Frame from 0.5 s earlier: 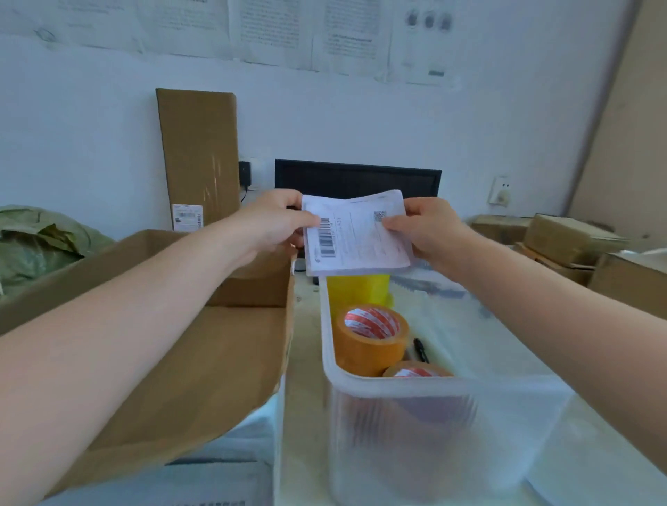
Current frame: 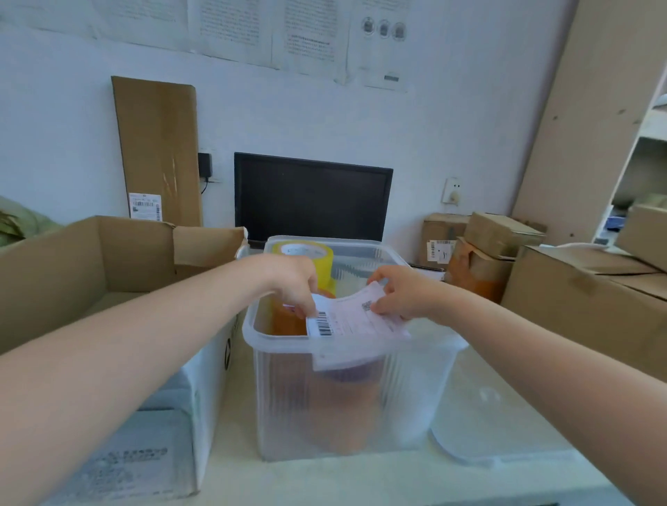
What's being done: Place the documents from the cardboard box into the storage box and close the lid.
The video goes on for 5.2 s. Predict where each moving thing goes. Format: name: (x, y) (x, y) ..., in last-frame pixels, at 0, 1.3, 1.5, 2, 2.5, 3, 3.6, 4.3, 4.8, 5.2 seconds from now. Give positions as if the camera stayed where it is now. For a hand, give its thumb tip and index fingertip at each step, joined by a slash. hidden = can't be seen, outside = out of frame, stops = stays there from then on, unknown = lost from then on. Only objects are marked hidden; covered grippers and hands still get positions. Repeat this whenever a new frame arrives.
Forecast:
stack of white shipping label documents: (354, 326) (345, 338) stops
clear plastic storage box lid: (500, 402) (500, 402) (500, 402) (500, 402) (481, 343) (496, 242) (414, 184) (352, 236) (346, 246) (345, 248)
left hand: (318, 313)/(309, 302) (414, 233)/(411, 246) (429, 241)/(426, 254) (480, 327)/(482, 345) (499, 344)/(484, 358) (479, 251)/(459, 267) (349, 186)/(337, 181) (275, 241)/(267, 241) (268, 265)/(265, 262) (267, 266)/(265, 263)
right hand: (370, 307)/(364, 291) (439, 232)/(429, 236) (466, 249)/(456, 255) (521, 351)/(517, 348) (527, 361)/(527, 356) (523, 251)/(493, 256) (435, 237)/(432, 226) (421, 272)/(418, 262) (420, 275)/(408, 261) (414, 275)/(408, 260)

